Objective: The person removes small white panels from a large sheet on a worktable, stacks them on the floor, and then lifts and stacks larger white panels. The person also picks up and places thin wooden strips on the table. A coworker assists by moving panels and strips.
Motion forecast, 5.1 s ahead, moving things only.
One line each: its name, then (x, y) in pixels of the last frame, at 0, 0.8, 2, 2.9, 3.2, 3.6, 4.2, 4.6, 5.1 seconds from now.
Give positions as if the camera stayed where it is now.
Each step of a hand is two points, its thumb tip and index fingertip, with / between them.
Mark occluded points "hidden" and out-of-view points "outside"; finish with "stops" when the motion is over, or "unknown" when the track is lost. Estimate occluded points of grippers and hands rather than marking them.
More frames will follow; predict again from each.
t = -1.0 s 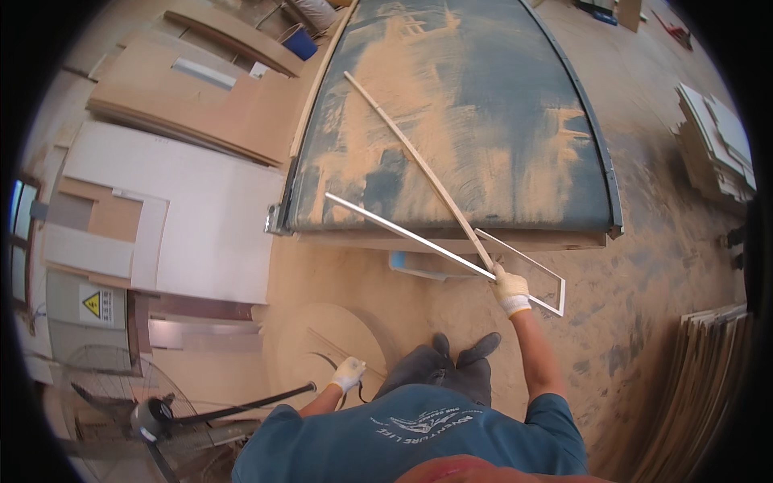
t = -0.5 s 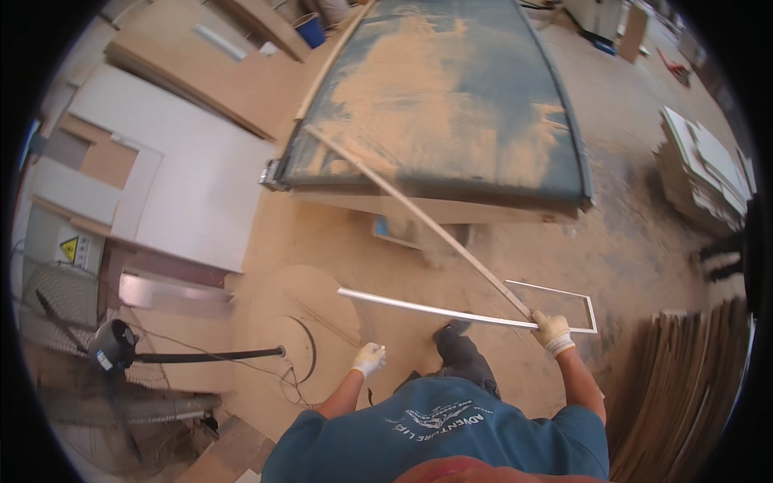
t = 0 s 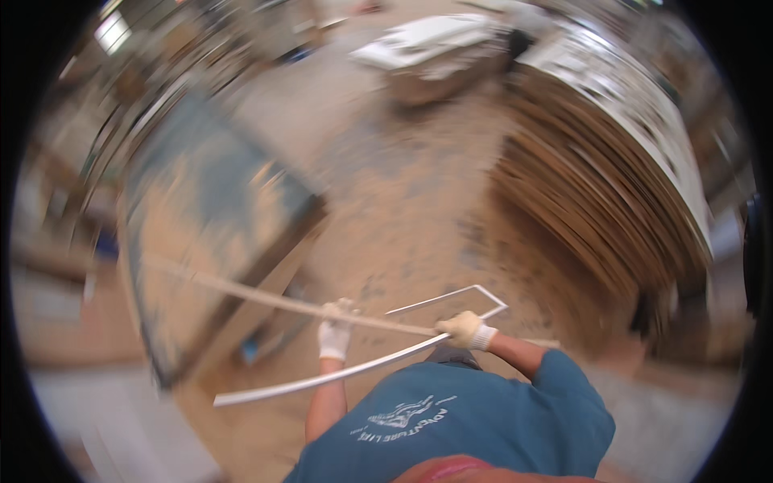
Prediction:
bunch of thin wooden strips: (356, 320) (628, 185) hidden hidden hidden hidden hidden hidden hidden
left hand: (332, 309)/(338, 311) (542, 146)/(543, 152) (596, 110)/(595, 110) (555, 127)/(553, 127) (419, 193)/(417, 195) (387, 156)/(387, 156) (297, 145)/(299, 147) (261, 109)/(263, 111) (261, 109)/(262, 112)
right hand: (443, 339)/(444, 333) (594, 262)/(599, 263) (674, 107)/(668, 102) (553, 132)/(546, 128) (472, 154)/(466, 153) (472, 158)/(473, 159) (350, 118)/(350, 121) (361, 120)/(363, 123) (325, 104)/(329, 107)

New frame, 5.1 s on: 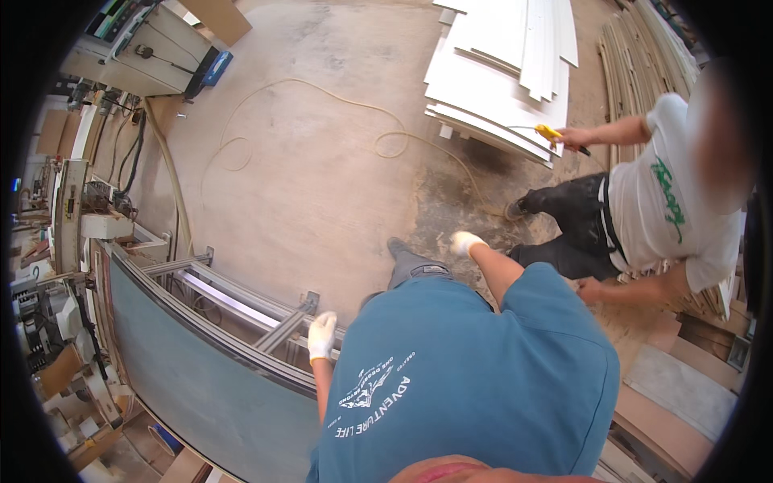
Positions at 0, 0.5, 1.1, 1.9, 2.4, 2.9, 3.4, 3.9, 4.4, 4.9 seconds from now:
left hand: (334, 317)/(334, 315) (264, 296)/(267, 298) (190, 172)/(193, 172) (178, 132)/(180, 136) (147, 106)/(149, 110) (160, 101)/(162, 104) (181, 61)/(180, 64) (200, 39)/(197, 43) (228, 27)/(227, 29) outside
right hand: (452, 250)/(452, 247) (322, 159)/(327, 152) (328, 162)/(334, 167) (253, 66)/(260, 64) (229, 46)/(239, 42) (217, 45)/(225, 45) (217, 91)/(218, 97) (245, 47)/(251, 49) (248, 52)/(251, 57) (279, 14)/(286, 17)

